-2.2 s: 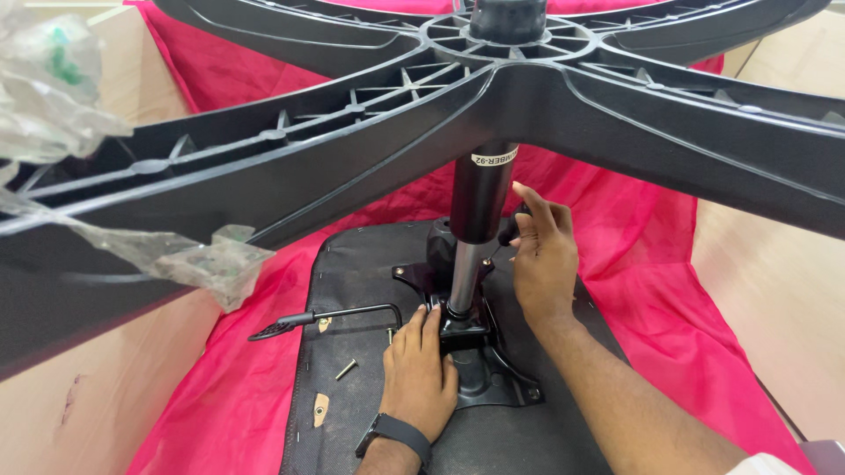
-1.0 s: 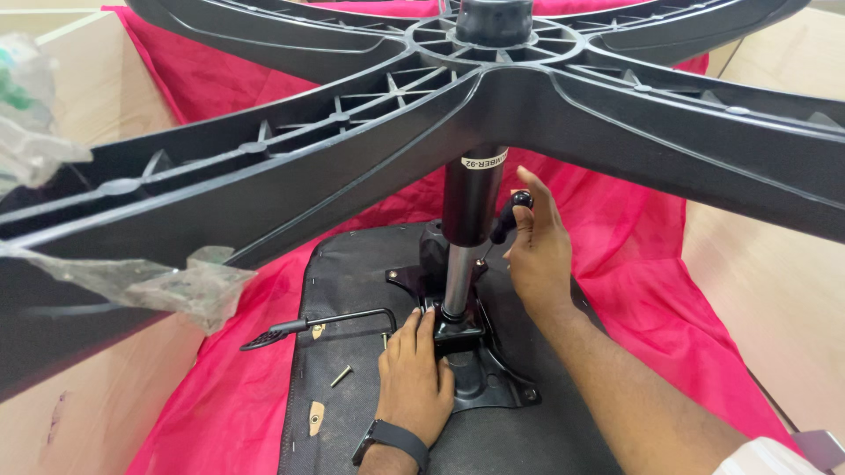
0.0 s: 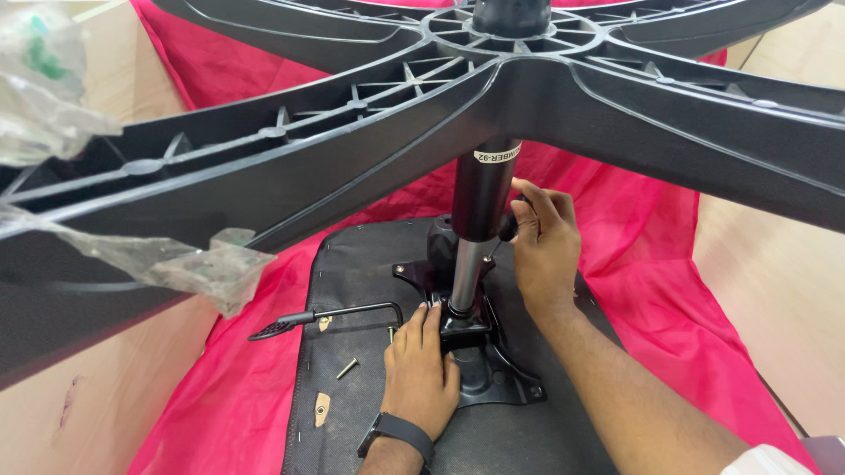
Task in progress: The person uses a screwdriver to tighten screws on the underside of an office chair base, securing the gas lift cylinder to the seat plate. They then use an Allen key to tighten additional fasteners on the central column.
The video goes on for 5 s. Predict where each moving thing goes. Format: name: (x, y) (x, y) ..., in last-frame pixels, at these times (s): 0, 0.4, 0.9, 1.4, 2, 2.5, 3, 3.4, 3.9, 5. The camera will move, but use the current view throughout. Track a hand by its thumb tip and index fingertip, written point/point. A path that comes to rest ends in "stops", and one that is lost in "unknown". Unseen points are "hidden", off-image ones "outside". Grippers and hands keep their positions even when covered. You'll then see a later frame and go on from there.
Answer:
right hand: (514, 198)/(516, 179) (525, 197)/(529, 182) (517, 197)/(517, 186) (523, 191)/(523, 179) (518, 193)/(519, 177) (518, 194)/(520, 182) (526, 192)/(524, 179) (532, 194)/(524, 173) (542, 188)/(537, 170) (515, 188)/(505, 170)

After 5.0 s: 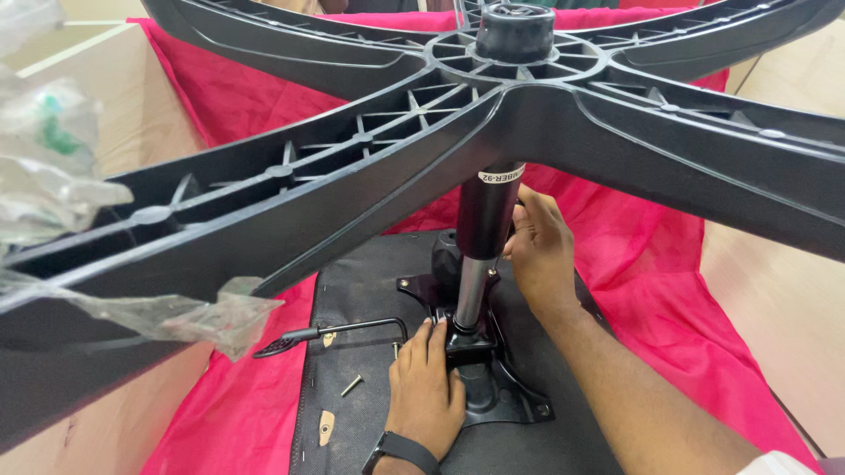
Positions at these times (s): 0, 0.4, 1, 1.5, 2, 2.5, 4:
right hand: (518, 204)/(507, 186) (521, 204)/(519, 196) (517, 206)/(523, 172) (512, 208)/(508, 181) (522, 202)/(517, 180) stops

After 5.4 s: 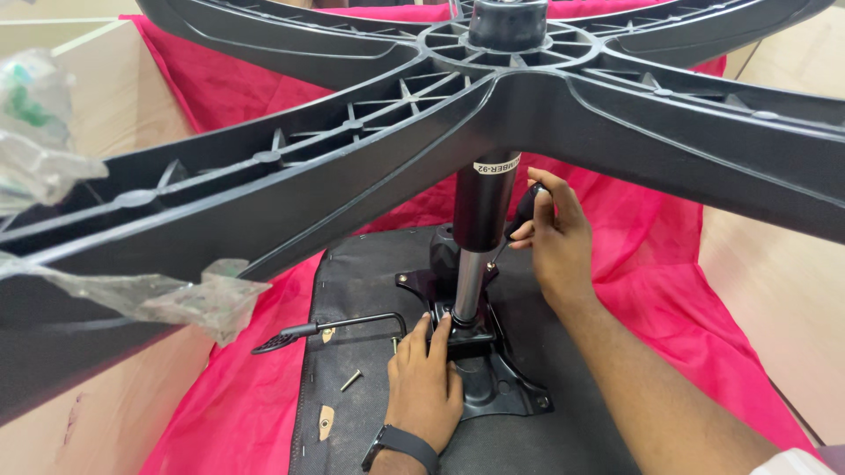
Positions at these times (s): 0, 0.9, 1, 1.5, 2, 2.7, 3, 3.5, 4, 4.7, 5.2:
right hand: (539, 191)/(527, 172) (532, 193)/(540, 171) (543, 192)/(531, 191) (533, 203)/(527, 184) (535, 200)/(533, 177) (529, 190)/(523, 180) (518, 197)/(514, 181) (527, 201)/(520, 182) (520, 198)/(520, 174) (546, 193)/(542, 173) (539, 202)/(540, 169)

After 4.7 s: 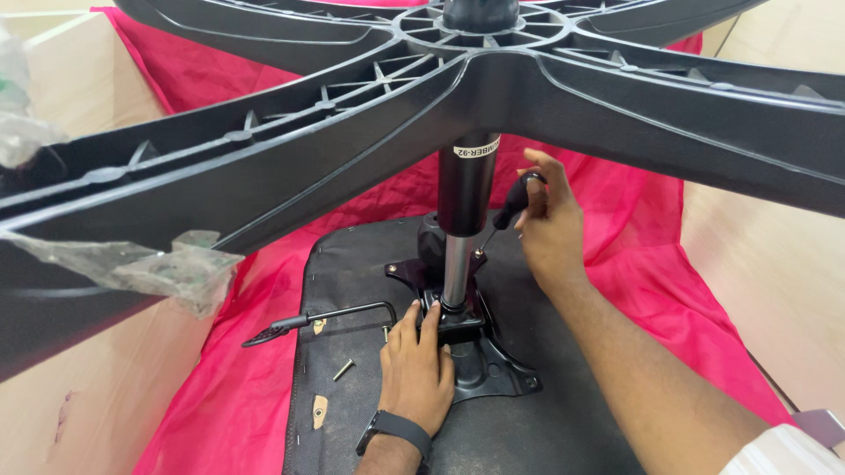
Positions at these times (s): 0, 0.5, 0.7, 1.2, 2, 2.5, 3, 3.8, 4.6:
right hand: (530, 179)/(526, 160) (524, 188)/(523, 155) (521, 177)/(515, 165) (519, 185)/(512, 162) (514, 181)/(511, 167) (513, 183)/(515, 174) (517, 179)/(516, 172) (521, 178)/(519, 164) (518, 174)/(512, 160)

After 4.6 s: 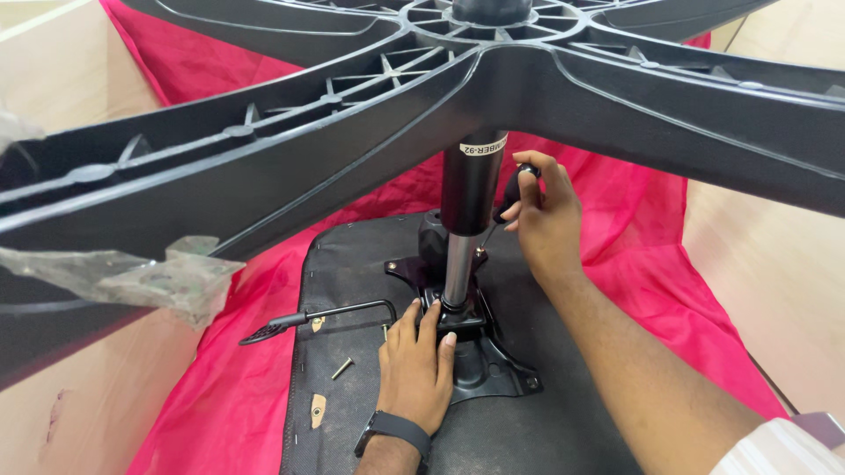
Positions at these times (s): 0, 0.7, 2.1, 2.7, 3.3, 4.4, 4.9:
black-handled screwdriver: (506, 206) (508, 204) (510, 204) (500, 205) (501, 204) (511, 279) hidden
left hand: (449, 337)/(433, 304) (452, 336)/(434, 301) (450, 338)/(433, 302) (451, 337)/(433, 301) (450, 336)/(433, 302) (428, 316)/(416, 290) (429, 317)/(418, 297)
right hand: (523, 171)/(516, 157) (515, 166)/(515, 156) (528, 177)/(536, 143) (505, 170)/(504, 155) (502, 175)/(505, 160) (518, 288)/(529, 265) (481, 242)/(490, 239)

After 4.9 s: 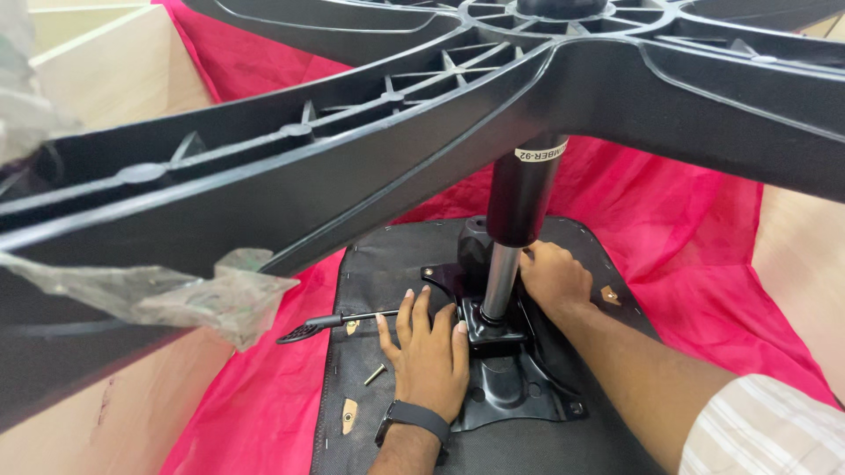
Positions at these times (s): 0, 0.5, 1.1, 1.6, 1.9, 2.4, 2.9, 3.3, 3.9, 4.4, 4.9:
black-handled screwdriver: hidden hidden (567, 307) (571, 301) (590, 305) (570, 311) (546, 326) (573, 312) (528, 315) (546, 302) (550, 288)
black chair base with gas lift and mounting plate: (562, 103) (562, 103) (562, 103) (562, 103) (562, 103) (562, 103) (562, 103) (579, 92) (558, 95) (549, 68) (554, 67)
silver screw: (521, 261) (521, 261) (491, 316) hidden hidden hidden hidden hidden hidden hidden hidden
left hand: (463, 328)/(452, 306) (462, 327)/(452, 309) (488, 355)/(484, 319) (407, 356)/(398, 356) (402, 356)/(389, 352) (406, 360)/(389, 357) (397, 360)/(389, 348) (389, 379)/(397, 350) (426, 369)/(416, 314) (430, 368)/(406, 319) (426, 375)/(413, 329)
right hand: (518, 251)/(528, 248) (523, 256)/(534, 260) (498, 322)/(496, 317) (537, 326)/(568, 308) (587, 338)/(604, 319) (565, 339)/(560, 323) (522, 368)/(538, 343) (544, 345)/(565, 331) (473, 366)/(513, 330) (483, 358)/(524, 317) (504, 345)/(531, 307)

